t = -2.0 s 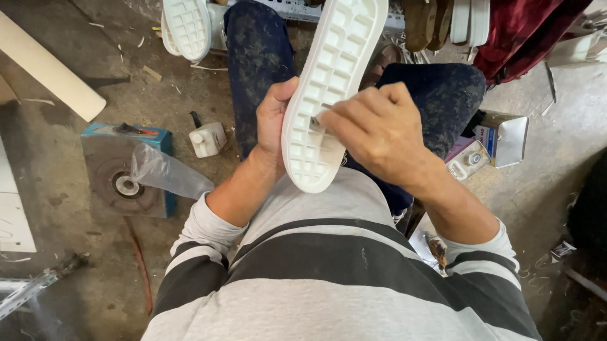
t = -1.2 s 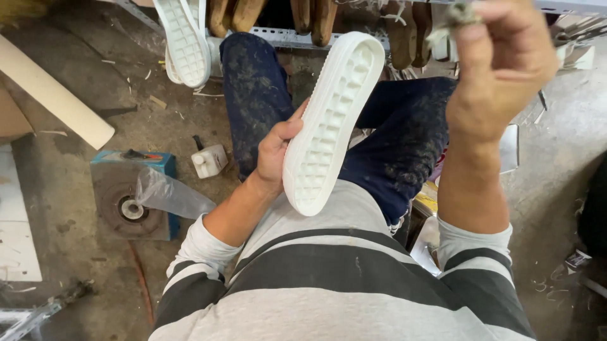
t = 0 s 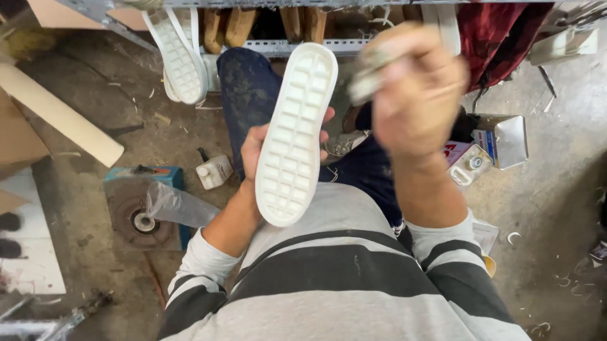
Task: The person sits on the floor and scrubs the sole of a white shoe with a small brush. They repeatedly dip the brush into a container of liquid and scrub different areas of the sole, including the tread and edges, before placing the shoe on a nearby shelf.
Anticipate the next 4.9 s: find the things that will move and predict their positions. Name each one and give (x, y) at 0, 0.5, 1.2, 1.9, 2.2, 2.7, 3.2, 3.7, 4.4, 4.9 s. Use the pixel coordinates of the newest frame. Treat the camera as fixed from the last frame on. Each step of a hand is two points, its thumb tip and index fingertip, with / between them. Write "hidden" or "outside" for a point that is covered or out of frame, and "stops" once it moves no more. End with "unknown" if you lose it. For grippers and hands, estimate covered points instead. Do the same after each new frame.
white rubber shoe sole: (297, 134) (308, 114) (198, 70) (179, 43) (172, 54) stops
white rubber shoe sole: (456, 27) (456, 27) (456, 27) (456, 27) (456, 27) (449, 33) (328, 128) (277, 111) (261, 80) (285, 67)
small crumpled scrubbing rag: (368, 81) (414, 23) (452, 69) (459, 100) (460, 109) (469, 110) (463, 69) outside outside outside
left hand: (276, 126)/(319, 101) (283, 104)/(330, 87) (179, 67)/(178, 55) (168, 41)/(157, 21) (410, 52)/(409, 54) (451, 35)/(423, 31) (319, 106)/(355, 115) (252, 101)/(289, 94) (235, 74)/(278, 69) (257, 62)/(285, 40)
right hand: (385, 62)/(378, 58) (423, 22)/(425, 14) (459, 70)/(461, 69) (468, 102)/(468, 101) (465, 114)/(471, 110) (478, 115)/(481, 111) (473, 69)/(474, 61) outside outside outside

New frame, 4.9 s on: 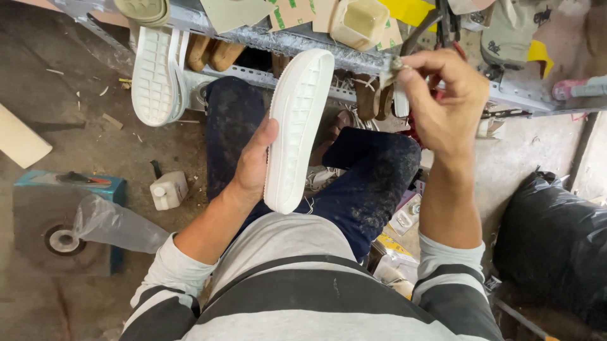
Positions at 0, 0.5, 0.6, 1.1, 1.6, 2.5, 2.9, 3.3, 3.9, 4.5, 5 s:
white rubber shoe sole: (297, 131) (326, 169) (327, 170) (326, 157) (319, 155) (278, 214) (299, 184) (283, 143) (274, 124) (304, 143) (318, 167)
small crumpled scrubbing rag: (392, 70) (366, 112) (365, 118) (331, 182) (328, 180) (338, 180) (378, 105) (374, 24) (378, 33) (357, 87) (344, 133)
left hand: (273, 124)/(295, 103) (308, 178)/(318, 127) (310, 180)/(316, 128) (309, 179)/(309, 123) (306, 158)/(309, 116) (266, 202)/(270, 137) (258, 167)/(313, 159) (248, 143)/(288, 137) (246, 125)/(274, 104) (279, 148)/(297, 110) (297, 189)/(307, 127)
right hand: (403, 66)/(400, 65) (378, 100)/(372, 106) (378, 106)/(370, 111) (333, 169)/(330, 173) (335, 176)/(329, 180) (341, 186)/(336, 173) (378, 111)/(376, 101) (379, 24)/(379, 26) (381, 24)/(382, 29) (377, 79)/(371, 81) (345, 123)/(348, 125)

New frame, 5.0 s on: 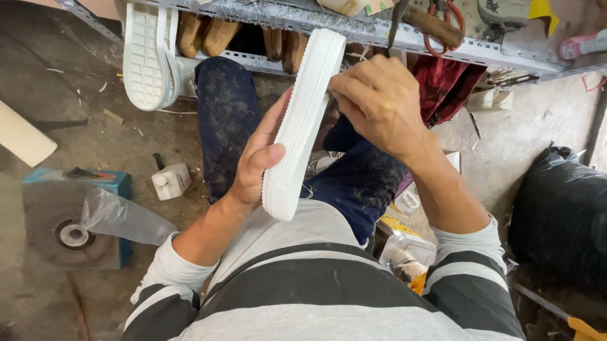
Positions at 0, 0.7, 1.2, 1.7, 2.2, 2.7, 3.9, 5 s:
white rubber shoe sole: (303, 123) (313, 119) (288, 115) (260, 220) (291, 126) (291, 124) (292, 145) (300, 158)
small crumpled scrubbing rag: (331, 93) (310, 143) (294, 178) (306, 169) (317, 161) (279, 175) hidden (470, 89)
left hand: (282, 147)/(293, 90) (289, 153)/(299, 92) (262, 157)/(260, 85) (270, 194)/(258, 157) (264, 148)/(274, 106) (262, 140)/(281, 111) (259, 157)/(282, 132) (281, 158)/(332, 151)
right hand: (331, 82)/(334, 83) (346, 76)/(347, 83) (306, 173)/(298, 173) (305, 189)/(300, 192) (327, 163)/(324, 150) (285, 176)/(281, 177) (294, 154)/(291, 154) (493, 85)/(499, 66)

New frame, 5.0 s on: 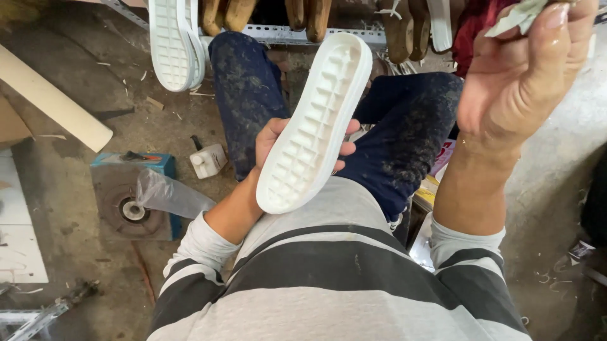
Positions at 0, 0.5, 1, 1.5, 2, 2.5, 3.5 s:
white rubber shoe sole: (315, 123) (326, 135) (309, 106) (205, 68) (172, 40) (170, 30) (170, 30)
white rubber shoe sole: (440, 26) (440, 26) (440, 26) (440, 26) (440, 26) (440, 26) (378, 91)
small crumpled scrubbing rag: (517, 17) (355, 17) (502, 46) (478, 63) (459, 76) (466, 96) (472, 92)
left hand: (294, 124)/(351, 114) (305, 129)/(357, 120) (293, 104)/(336, 90) (197, 68)/(198, 51) (159, 25)/(160, 21) (345, 48)/(349, 40) (342, 99)/(359, 104)
right hand: (549, 6)/outside (363, 22)/(357, 29) (518, 45)/(511, 32) (484, 63)/(488, 61) (465, 76)/(469, 75) (472, 99)/(477, 96) (480, 94)/(485, 86)

